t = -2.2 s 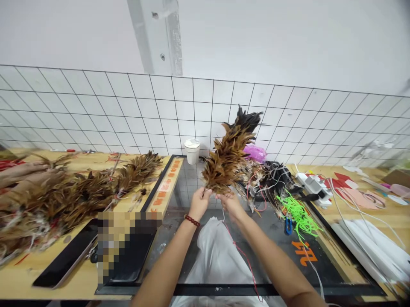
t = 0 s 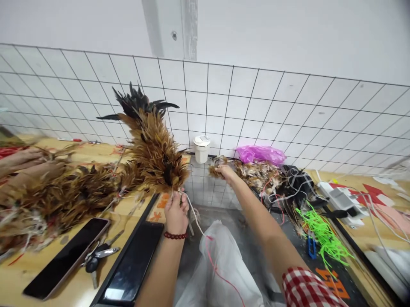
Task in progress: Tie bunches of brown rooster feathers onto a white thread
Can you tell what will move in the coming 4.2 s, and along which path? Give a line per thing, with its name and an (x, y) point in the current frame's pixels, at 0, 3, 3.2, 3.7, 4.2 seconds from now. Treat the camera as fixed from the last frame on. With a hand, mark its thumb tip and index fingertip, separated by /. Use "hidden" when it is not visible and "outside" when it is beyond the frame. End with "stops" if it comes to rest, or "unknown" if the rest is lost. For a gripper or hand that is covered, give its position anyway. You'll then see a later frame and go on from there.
brown feather duster with black tip: (152, 145) (249, 171) (255, 176) (213, 206) (198, 146)
long red string: (221, 276) (263, 277) (257, 265) (264, 247) (232, 253)
left hand: (180, 190)/(184, 191) (218, 210)/(219, 211) (208, 210)/(207, 199) (145, 219)/(159, 210) (155, 215)/(153, 213)
right hand: (217, 174)/(217, 175) (223, 206)/(221, 205) (210, 187)/(209, 187) (236, 182)/(236, 182) (243, 253)/(237, 244)

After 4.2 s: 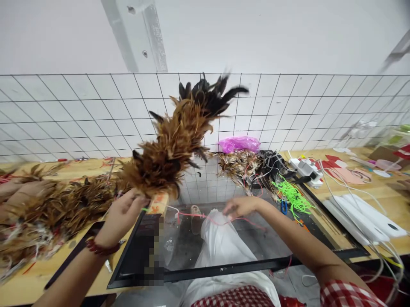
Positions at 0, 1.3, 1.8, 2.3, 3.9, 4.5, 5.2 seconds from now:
brown feather duster with black tip: (176, 141) (221, 164) (183, 217) (120, 119) (178, 157) (216, 188) (227, 206)
long red string: (218, 219) (227, 229) (220, 215) (213, 201) (228, 260) outside outside
left hand: (150, 197)/(148, 198) (184, 194)/(182, 198) (129, 234)/(119, 238) (134, 188)/(126, 199) (185, 207)/(183, 215) (207, 254)/(202, 256) (196, 260)/(192, 255)
right hand: (226, 217)/(222, 213) (186, 187)/(187, 191) unknown

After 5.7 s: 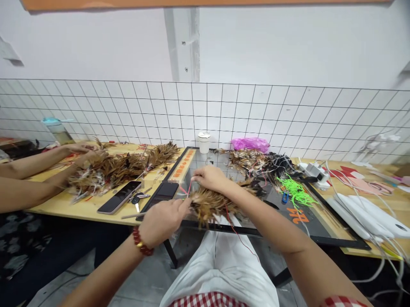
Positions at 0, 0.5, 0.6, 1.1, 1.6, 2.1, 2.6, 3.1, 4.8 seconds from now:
brown feather duster with black tip: (217, 201) (195, 181) (199, 160) (203, 146) (222, 173) (189, 188) (184, 122) hidden (229, 109)
long red string: (234, 229) (236, 209) (236, 206) (231, 214) (228, 212) (238, 190) (233, 213) (253, 203) (235, 179)
left hand: (188, 211)/(190, 200) (143, 205)/(144, 198) (152, 198)/(152, 193) (181, 180)/(174, 181) (185, 198)/(184, 185) (140, 206)/(142, 197) (163, 173)/(161, 177) unknown

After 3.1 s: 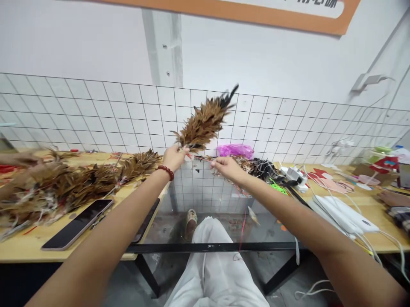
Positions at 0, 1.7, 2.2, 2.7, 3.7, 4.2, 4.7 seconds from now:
brown feather duster with black tip: hidden (214, 118) (224, 126) (218, 131) (208, 139) hidden hidden
long red string: (243, 217) (223, 191) (243, 215) (231, 195) (230, 158) (215, 174) (190, 201)

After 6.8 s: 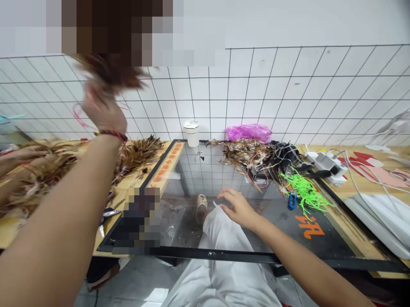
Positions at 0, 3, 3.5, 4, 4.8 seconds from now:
brown feather duster with black tip: (112, 38) (180, 133) (196, 145) (206, 148) (204, 149)
long red string: (78, 115) (149, 161) (171, 162) (183, 168) (167, 189)
short white thread piece: (217, 204) (219, 207) (219, 201) (227, 195) (239, 174)
left hand: (114, 97)/(125, 103) (149, 143)/(143, 150) (170, 155)/(169, 160) (184, 158)/(180, 163) (235, 181)/(233, 178)
right hand: (223, 207)/(217, 200) (227, 205)/(225, 205) (229, 202)/(227, 204) (233, 198)/(232, 199) (242, 177)/(242, 179)

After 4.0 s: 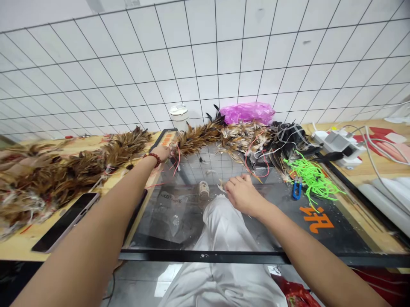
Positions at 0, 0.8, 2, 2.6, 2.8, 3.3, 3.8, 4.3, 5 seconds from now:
long red string: (176, 159) (161, 183) stops
small black feather: (201, 159) (201, 159) (199, 160) (197, 155) (190, 157) (195, 155) (199, 156) (199, 158) (220, 171)
short white thread piece: (222, 188) (234, 165) (205, 162) (200, 163) (210, 167) (238, 182) hidden hidden hidden
small pale strip: hidden hidden hidden hidden hidden (240, 168) (240, 168) (240, 168) (234, 188)
left hand: (173, 149)/(170, 155) (229, 173)/(228, 169) (188, 163)/(186, 162) (202, 163)/(202, 165) (197, 160)/(196, 163) (200, 162)/(200, 163) (203, 164)/(199, 163) (203, 164)/(199, 164) (224, 178)/(220, 178)
right hand: (229, 192)/(228, 192) (238, 168)/(239, 170) (205, 164)/(206, 160) (201, 158)/(204, 159) (210, 167)/(212, 163) (239, 179)/(244, 180) outside (283, 178)/(279, 177) (223, 177)/(225, 178)

